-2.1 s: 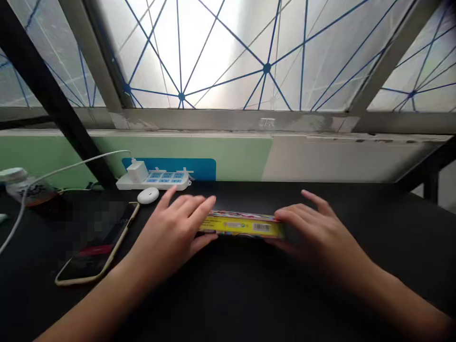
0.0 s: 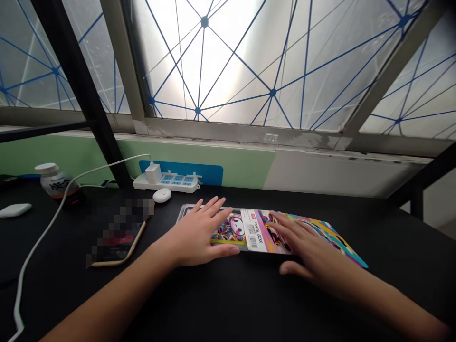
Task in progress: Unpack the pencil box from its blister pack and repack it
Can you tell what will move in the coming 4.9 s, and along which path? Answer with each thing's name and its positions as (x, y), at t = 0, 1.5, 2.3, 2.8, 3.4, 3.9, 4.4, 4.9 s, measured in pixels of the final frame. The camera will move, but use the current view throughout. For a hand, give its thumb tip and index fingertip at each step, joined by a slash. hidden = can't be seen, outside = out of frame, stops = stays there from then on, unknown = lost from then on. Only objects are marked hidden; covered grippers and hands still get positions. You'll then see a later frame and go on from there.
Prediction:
green cartoon pencil box: (228, 229) (223, 218) (238, 214) (237, 273) (243, 281) (248, 270) (241, 275) (244, 270)
colorful printed backing card: (296, 236) (232, 266) stops
left hand: (240, 251)/(234, 210) (217, 212)/(223, 207) (210, 221)/(216, 205) (202, 300)/(199, 245) (202, 301)/(180, 230) (200, 283)/(196, 252) (200, 291)/(191, 242) (195, 282)/(195, 238)
right hand: (278, 263)/(267, 225) (237, 224)/(240, 219) (264, 224)/(262, 213) (277, 313)/(270, 270) (285, 232)/(282, 231) (297, 268)/(287, 244) (250, 260)/(252, 251) (241, 242)/(238, 243)

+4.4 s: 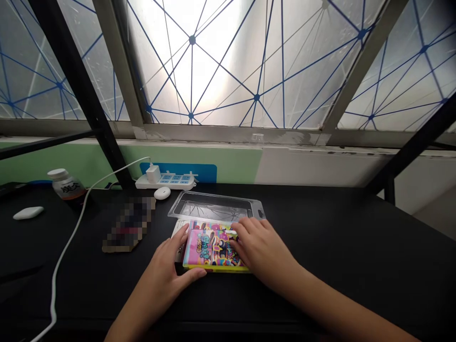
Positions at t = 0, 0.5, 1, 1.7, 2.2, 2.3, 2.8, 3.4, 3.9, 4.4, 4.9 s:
green cartoon pencil box: (229, 251) (231, 245) (230, 253) (232, 251) (221, 199) (218, 207) (222, 208) (206, 204) (203, 204) (206, 213) (208, 216)
colorful printed backing card: (217, 227) (217, 227) (217, 227) (217, 227) (217, 227) (217, 227) (225, 240) (233, 234) (241, 246) (282, 222) (286, 220)
clear plastic blister tray: (217, 207) (217, 207) (217, 207) (217, 207) (217, 207) (217, 207) (223, 207) (208, 200) (205, 200) (211, 208) (215, 211)
left hand: (197, 265)/(189, 229) (192, 255)/(191, 224) (195, 268)/(189, 229) (196, 264)/(185, 224) (198, 196)/(188, 184) (196, 202)/(188, 192) (226, 208)/(217, 198) (213, 203)/(207, 194) (211, 205)/(205, 194) (216, 214)/(215, 202) (218, 217)/(216, 204)
right hand: (237, 238)/(239, 232) (229, 224)/(227, 226) (277, 323)/(262, 255) (274, 272)/(271, 233) (245, 212)/(248, 191) (242, 215)/(241, 198) (232, 265)/(218, 243) (243, 245)/(238, 252) (245, 228)/(252, 228) (273, 205)/(281, 214) (263, 204)/(267, 210)

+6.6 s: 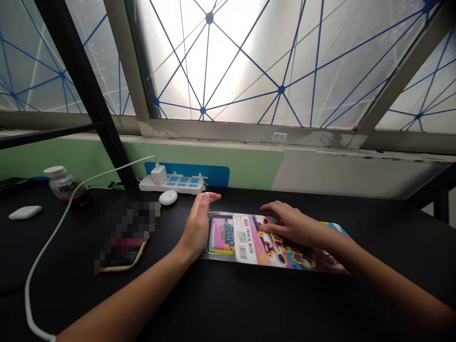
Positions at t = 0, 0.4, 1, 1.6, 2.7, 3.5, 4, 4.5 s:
green cartoon pencil box: (232, 237) (243, 231) (260, 222) (251, 235) hidden (214, 229) (221, 224) (231, 216)
colorful printed backing card: (294, 243) (257, 235) (261, 235) (250, 259) (242, 231) (273, 232) (293, 236) (359, 266)
clear plastic blister tray: (228, 238) (241, 231) (260, 220) (251, 235) hidden (208, 225) (217, 224) (234, 218)
left hand: (205, 193)/(218, 197) (219, 211)/(219, 200) (234, 226)/(231, 227) (242, 251)/(235, 216) (241, 251)/(229, 230) (246, 252)/(231, 208) (235, 233)/(226, 205) (228, 219)/(220, 203)
right hand: (260, 225)/(260, 214) (231, 221)/(232, 209) (291, 232)/(300, 234) (276, 264)/(274, 260) (268, 246)/(256, 230) (294, 249)/(285, 241) (256, 250)/(241, 226) (349, 279)/(321, 254)

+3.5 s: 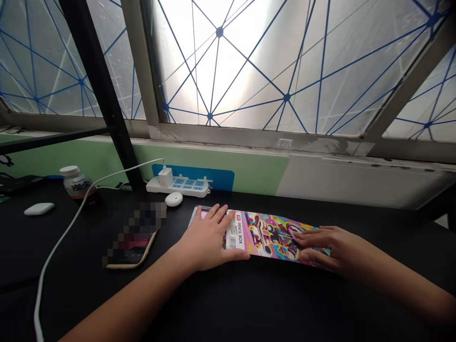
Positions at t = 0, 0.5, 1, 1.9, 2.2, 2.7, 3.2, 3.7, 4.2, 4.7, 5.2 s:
green cartoon pencil box: (219, 232) (226, 227) (236, 220) (240, 224) (242, 221) (243, 221) (246, 222) (266, 260) (265, 285) (273, 286) (270, 276)
colorful printed backing card: (278, 238) (298, 242) (381, 284) (274, 275) (265, 263) (255, 235) stops
clear plastic blister tray: (214, 228) (222, 227) (238, 221) (245, 225) (246, 222) (244, 209) (243, 211) stops
left hand: (251, 256)/(236, 211) (240, 237)/(231, 209) (233, 222)/(225, 206) (236, 226)/(231, 212) (235, 223)/(231, 211) (237, 222)/(234, 208) (231, 219)/(226, 195) (223, 263)/(243, 254) (207, 299)/(209, 249) (208, 312)/(202, 239) (217, 288)/(215, 266)
right hand: (299, 255)/(291, 248) (260, 256)/(245, 230) (357, 289)/(328, 261) (241, 298)/(225, 261) (227, 288)/(215, 259) (260, 223)/(260, 213) (262, 226)/(265, 214) (327, 279)/(308, 265) (311, 312)/(298, 271) (315, 243)/(304, 247) (324, 280)/(313, 253)

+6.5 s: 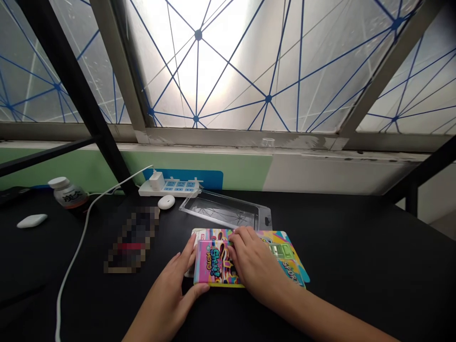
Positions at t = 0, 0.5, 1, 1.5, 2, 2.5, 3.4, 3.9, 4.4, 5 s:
green cartoon pencil box: (246, 264) (245, 260) (244, 264) (244, 269) (243, 265) (229, 205) (230, 211) (213, 218) (211, 220) (211, 227)
colorful printed backing card: (228, 236) (228, 236) (228, 236) (228, 236) (228, 236) (228, 236) (244, 247) (284, 269) (285, 276) (299, 236)
clear plastic blister tray: (227, 210) (227, 210) (227, 210) (227, 210) (227, 210) (227, 210) (234, 211) (217, 218) (215, 220) (216, 227)
left hand: (200, 277)/(195, 234) (202, 273)/(204, 240) (202, 281)/(203, 250) (170, 259)/(190, 239) (201, 278)/(195, 240) (204, 198)/(197, 187) (226, 213)/(222, 200) (212, 212)/(208, 211) (213, 217)/(212, 206) (219, 225)/(215, 212)
right hand: (229, 244)/(229, 246) (226, 246)/(238, 244) unknown

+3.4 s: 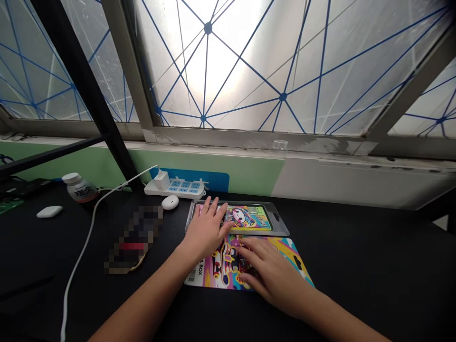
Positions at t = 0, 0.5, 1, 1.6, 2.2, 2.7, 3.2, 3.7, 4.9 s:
green cartoon pencil box: (234, 218) (216, 223) (213, 225) (213, 233) (219, 236) (238, 245) hidden hidden (249, 237)
colorful printed backing card: (246, 263) (291, 293) (292, 305) (312, 253) (316, 253) (303, 254) (251, 250) (249, 253) (258, 255)
clear plastic blister tray: (237, 219) (219, 224) (217, 227) (220, 234) (226, 237) (244, 245) hidden hidden (253, 235)
left hand: (229, 220)/(225, 204) (214, 218)/(211, 216) (215, 223)/(215, 210) (221, 232)/(218, 217) (228, 233)/(225, 220) (210, 207)/(214, 206) (207, 207)/(217, 209) (228, 233)/(225, 218) (225, 252)/(235, 221)
right hand: (244, 272)/(235, 248) (274, 267)/(277, 262) (275, 262)/(289, 263) (292, 230)/(301, 238) (293, 226)/(302, 234) (289, 237)/(292, 233) (227, 236)/(232, 224) (270, 240)/(277, 230) (268, 246)/(269, 213)

